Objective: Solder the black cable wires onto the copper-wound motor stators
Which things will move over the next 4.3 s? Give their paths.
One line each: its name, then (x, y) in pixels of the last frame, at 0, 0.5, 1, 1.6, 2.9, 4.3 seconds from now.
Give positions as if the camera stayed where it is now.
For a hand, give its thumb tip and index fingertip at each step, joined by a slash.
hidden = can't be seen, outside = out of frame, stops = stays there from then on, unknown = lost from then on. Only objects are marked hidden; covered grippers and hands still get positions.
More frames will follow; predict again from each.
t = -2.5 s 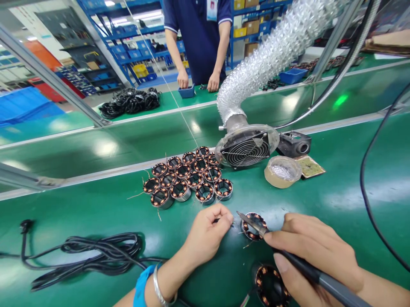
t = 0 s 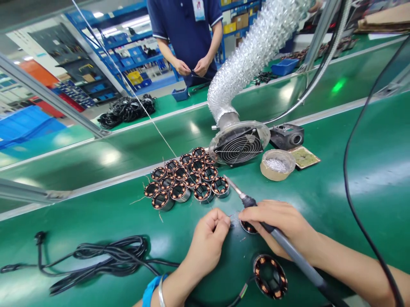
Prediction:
soldering iron: (278, 235) (316, 228) (314, 229) (313, 246) (269, 248) hidden
thin solder wire: (157, 126) (158, 127) (159, 128) (161, 129) (156, 127) (155, 117)
left hand: (230, 216)/(225, 230) (230, 216)/(227, 232) (231, 217)/(227, 232) (231, 218)/(228, 233) (234, 221)/(234, 238) (238, 221)/(231, 234)
right hand: (253, 220)/(241, 219) (279, 221)/(273, 219) (278, 223)/(270, 221) (280, 240)/(268, 234) (246, 229)/(234, 232) unknown

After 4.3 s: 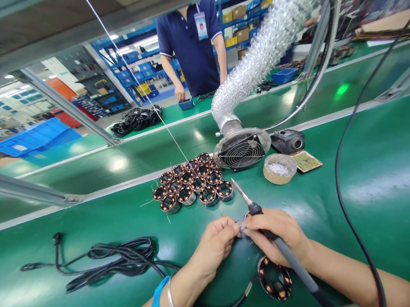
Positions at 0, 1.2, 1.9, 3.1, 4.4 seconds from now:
soldering iron: hidden (274, 237) (314, 240) (317, 266) (299, 231)
thin solder wire: (165, 126) (174, 129) (171, 132) (174, 135) (171, 131)

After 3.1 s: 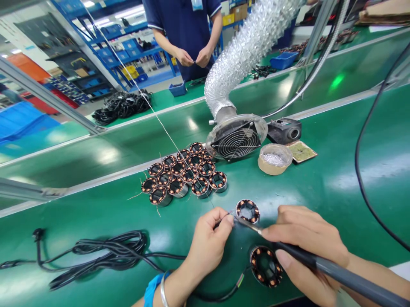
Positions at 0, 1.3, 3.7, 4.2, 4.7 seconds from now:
soldering iron: (313, 260) (294, 223) hidden hidden hidden
coiled black power cable: (110, 251) (110, 251) (110, 251) (133, 240) (42, 151)
thin solder wire: (159, 121) (155, 116) outside hidden hidden
left hand: (233, 214)/(228, 230) (231, 213)/(230, 228) (138, 226)/(155, 214) (79, 285)/(99, 254) outside
right hand: (283, 248)/(263, 241) (266, 206)/(257, 204) unknown

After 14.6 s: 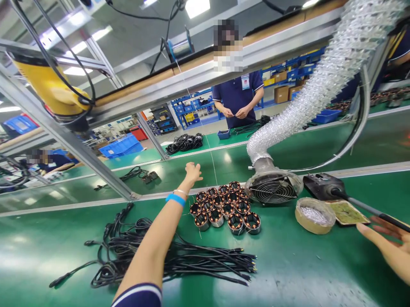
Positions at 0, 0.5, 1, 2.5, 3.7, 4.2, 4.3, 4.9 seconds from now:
soldering iron: (378, 213) (360, 205) outside (312, 279) (313, 275) (316, 270) (321, 264) (313, 264)
copper-wound stator: (252, 223) (252, 223) (252, 223) (291, 278) (299, 273) (299, 269) (299, 270) (292, 262)
thin solder wire: (202, 128) (206, 138) (212, 163) (230, 166) (215, 167) (224, 172) (236, 173) (236, 159)
black power cable: hidden hidden hidden hidden hidden hidden (209, 269) (180, 243)
left hand: (204, 161)/(202, 159) (217, 190)/(215, 191) (240, 233)/(242, 234) (285, 260)/(276, 269) (262, 280)/(266, 292) (222, 256)/(223, 259) (235, 267)/(237, 271) (272, 252)/(272, 270)

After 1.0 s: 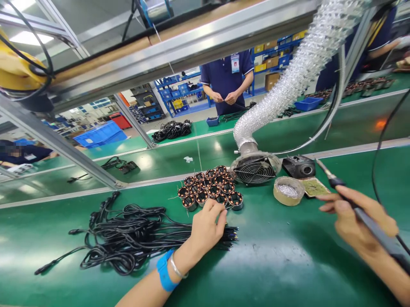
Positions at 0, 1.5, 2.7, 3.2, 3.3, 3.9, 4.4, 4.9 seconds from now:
soldering iron: (359, 213) (279, 237) (280, 234) (282, 229) (285, 223) (278, 222) (280, 213) (266, 222)
copper-wound stator: (236, 200) (265, 240) (271, 236) (272, 232) (271, 232) (265, 226) (271, 226) (263, 231)
thin solder wire: (197, 145) (217, 147) (197, 149) (206, 153) (217, 153) (220, 138) (201, 144) (204, 145)
black power cable: hidden hidden hidden hidden (193, 238) (166, 219) (173, 206) (172, 206)
left hand: (224, 209)/(226, 210) (260, 225)/(252, 234) (240, 242)/(243, 252) (206, 227)/(207, 230) (217, 234)/(219, 238) (249, 220)/(249, 234) (253, 214)/(250, 226) (246, 211)/(242, 220)
right hand: (333, 196)/(330, 186) (265, 251)/(261, 229) (267, 244)/(264, 223) (268, 240)/(265, 216) (265, 236)/(265, 212) (258, 226)/(256, 217) (260, 219)/(264, 204) (256, 224)/(252, 215)

